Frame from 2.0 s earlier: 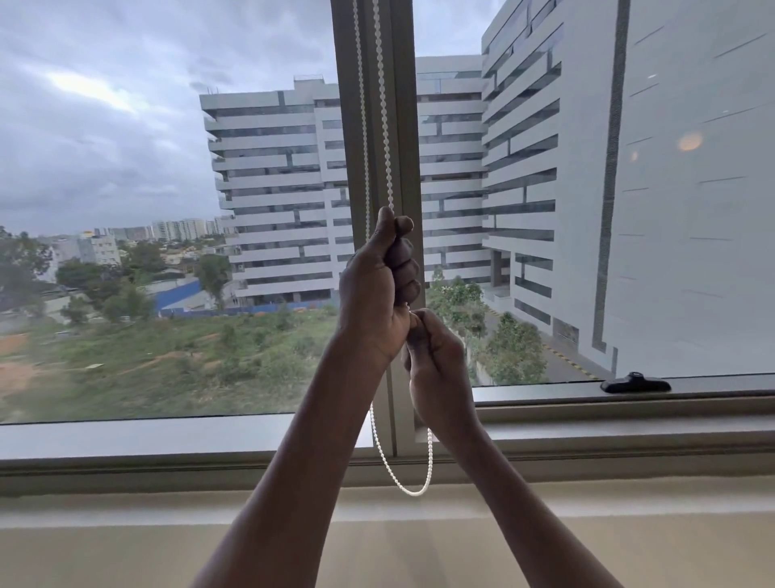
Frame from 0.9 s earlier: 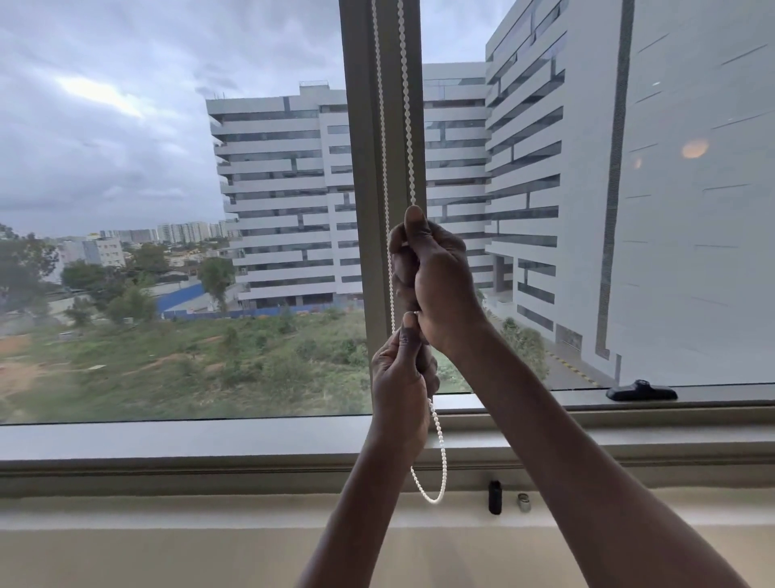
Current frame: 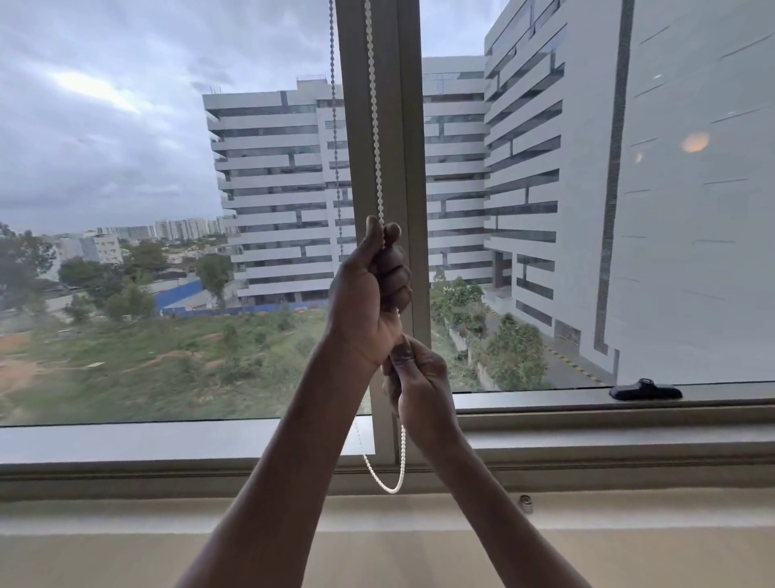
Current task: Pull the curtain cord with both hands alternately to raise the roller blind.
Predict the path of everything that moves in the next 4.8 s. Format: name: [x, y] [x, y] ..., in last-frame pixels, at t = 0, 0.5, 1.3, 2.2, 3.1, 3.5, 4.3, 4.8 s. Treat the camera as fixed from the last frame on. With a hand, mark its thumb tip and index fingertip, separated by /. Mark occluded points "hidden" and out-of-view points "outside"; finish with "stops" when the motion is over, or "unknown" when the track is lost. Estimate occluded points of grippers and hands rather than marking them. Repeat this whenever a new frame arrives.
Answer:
white beaded blind cord loop: [381, 218] [376, 238] [408, 216] [374, 200] [399, 240] [406, 195] [376, 176] [380, 174]
left hand: [377, 219]/[401, 236] [374, 251]/[394, 271] [412, 326]/[425, 367] [371, 202]/[392, 216] [402, 296]/[413, 333] [410, 300]/[416, 344] [374, 171]/[393, 183] [380, 179]/[401, 200]
right hand: [391, 337]/[382, 376] [416, 302]/[381, 304] [409, 225]/[397, 257] [392, 334]/[389, 364] [403, 202]/[370, 216] [406, 203]/[386, 223] [393, 288]/[393, 321] [420, 263]/[388, 283]

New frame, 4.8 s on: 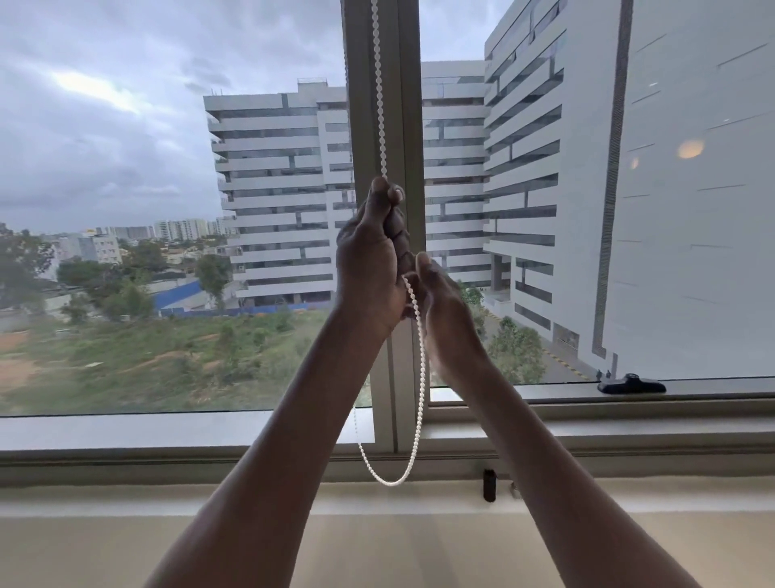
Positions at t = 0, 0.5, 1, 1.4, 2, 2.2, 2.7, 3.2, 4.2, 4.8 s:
white beaded blind cord loop: [384, 179] [408, 208] [410, 182] [399, 230] [394, 171] [383, 170] [405, 182] [410, 175] [383, 260] [420, 337]
left hand: [384, 184]/[402, 202] [412, 283]/[423, 316] [414, 286]/[431, 319] [355, 160]/[424, 181] [393, 169]/[407, 183] [380, 170]/[396, 189] [406, 257]/[422, 292] [403, 257]/[407, 296] [369, 316]/[402, 343] [364, 373]/[392, 387]
right hand: [418, 258]/[389, 276] [411, 190]/[380, 198] [412, 191]/[395, 208] [404, 274]/[391, 298] [409, 283]/[404, 311] [403, 284]/[388, 299] [408, 176]/[376, 182] [409, 194]/[397, 198] [380, 273]/[359, 280] [414, 363]/[399, 363]

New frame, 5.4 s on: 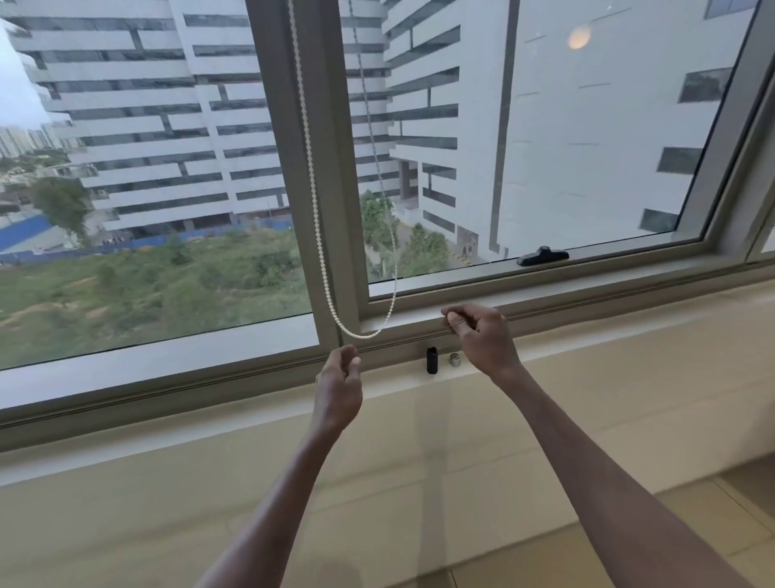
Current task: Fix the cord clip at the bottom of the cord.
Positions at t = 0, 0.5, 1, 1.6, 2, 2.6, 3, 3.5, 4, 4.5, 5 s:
white beaded blind cord loop: [315, 200] [315, 200] [315, 200] [315, 200] [315, 200] [315, 200] [333, 217] [302, 223] [317, 224] stops
small silver cord clip insert: [454, 359] [454, 359] [457, 359] [457, 335] [433, 306] [408, 322] [384, 343] [375, 361] [373, 370] [370, 361] [370, 361]
left hand: [354, 360]/[356, 351] [398, 356]/[400, 348] [407, 356]/[398, 349] [398, 365]/[385, 359] [397, 363]/[358, 352] [381, 342]/[373, 329] [368, 361]/[371, 352] [365, 377]/[371, 356] [369, 380]/[369, 366] [373, 364]/[366, 348] [371, 362]/[371, 351]
right hand: [453, 316]/[443, 315] [473, 353]/[468, 340] [463, 367]/[460, 355] [456, 338]/[457, 332] [427, 310]/[427, 299] [403, 331]/[406, 317] [392, 351]/[385, 334] [383, 364]/[372, 350] [379, 364]/[366, 358] [374, 361]/[362, 331] [372, 363]/[382, 346]

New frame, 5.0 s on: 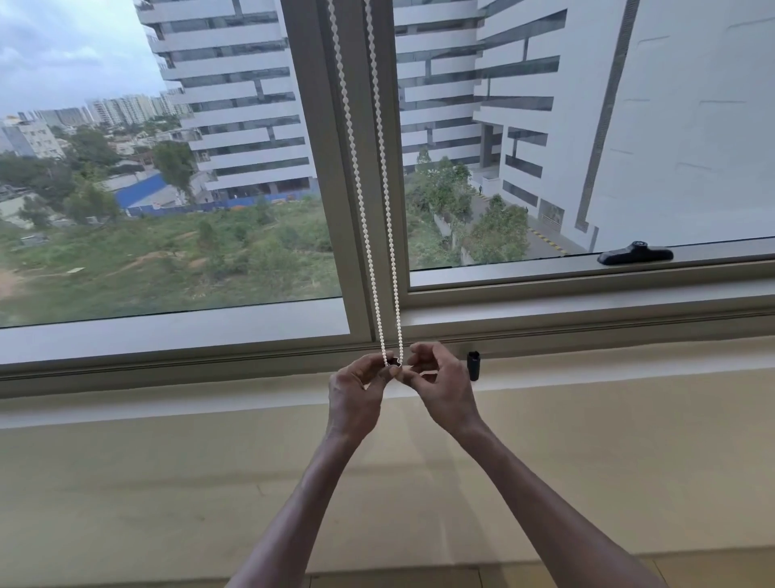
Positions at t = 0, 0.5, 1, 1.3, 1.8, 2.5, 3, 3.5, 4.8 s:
white beaded blind cord loop: [361, 200] [378, 202] [383, 199] [379, 200] [390, 202] [375, 213] [372, 209] [382, 203] [379, 198]
small silver cord clip insert: [394, 366] [405, 366] [407, 364] [408, 363] [411, 361] [406, 350] [416, 351] [422, 351] [425, 353]
black cord weight body: [473, 365] [473, 365] [473, 365] [473, 365] [476, 360] [437, 368] [439, 364] [446, 366] [447, 367]
left hand: [395, 368]/[396, 356] [414, 366]/[412, 355] [418, 358]/[420, 356] [414, 354]/[414, 351] [422, 352]/[419, 349] [410, 339]/[405, 343] [418, 340]/[415, 344] [426, 343]/[421, 348] [427, 345]/[424, 350]
right hand: [394, 369]/[410, 351] [404, 373]/[407, 367] [422, 371]/[428, 355] [475, 368]/[491, 355] [463, 367]/[469, 361] [433, 378]/[431, 362] [432, 372]/[436, 359] stops

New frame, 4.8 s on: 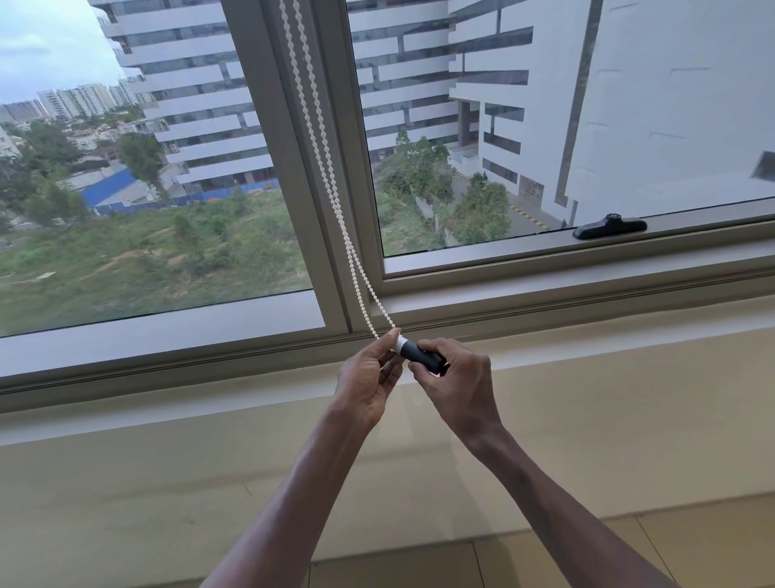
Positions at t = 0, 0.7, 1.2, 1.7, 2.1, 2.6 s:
white beaded blind cord loop: [331, 182] [343, 195] [355, 183] [326, 164] [325, 157] [321, 160]
small silver cord clip insert: [400, 343] [403, 357] [386, 343] [372, 335] [367, 334] [359, 348]
black cord weight body: [423, 356] [417, 370] [399, 360] [378, 356] [367, 353] [347, 383]
left hand: [401, 334]/[399, 339] [406, 346]/[406, 343] [395, 357]/[388, 340] [378, 349]/[374, 333] [371, 359]/[372, 342] [361, 380]/[362, 361]
right hand: [412, 363]/[414, 348] [402, 379]/[409, 365] [399, 370]/[387, 362] [379, 362]/[370, 350] [369, 366]/[371, 345] [386, 382]/[382, 352]

